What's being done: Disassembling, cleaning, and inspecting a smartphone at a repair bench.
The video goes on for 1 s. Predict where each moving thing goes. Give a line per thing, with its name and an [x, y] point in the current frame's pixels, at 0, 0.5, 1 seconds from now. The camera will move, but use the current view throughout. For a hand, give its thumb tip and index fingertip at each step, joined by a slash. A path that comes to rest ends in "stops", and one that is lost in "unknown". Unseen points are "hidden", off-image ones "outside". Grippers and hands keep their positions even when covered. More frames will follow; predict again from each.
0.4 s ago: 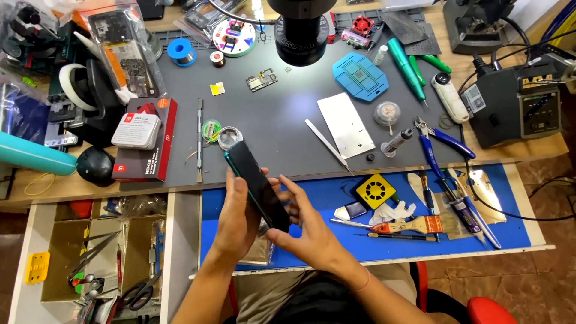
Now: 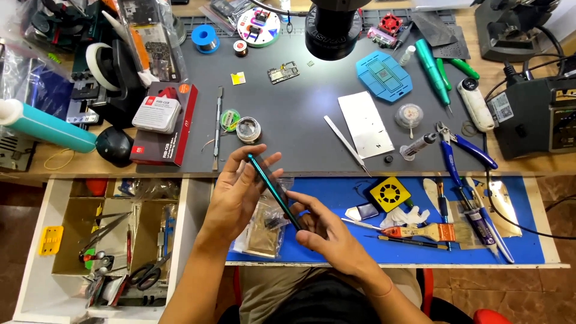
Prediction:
left hand: [250, 166]/[259, 151] [238, 161]/[252, 163] [277, 171]/[275, 152]
right hand: [294, 232]/[286, 194] [293, 240]/[291, 189] [293, 226]/[306, 179]

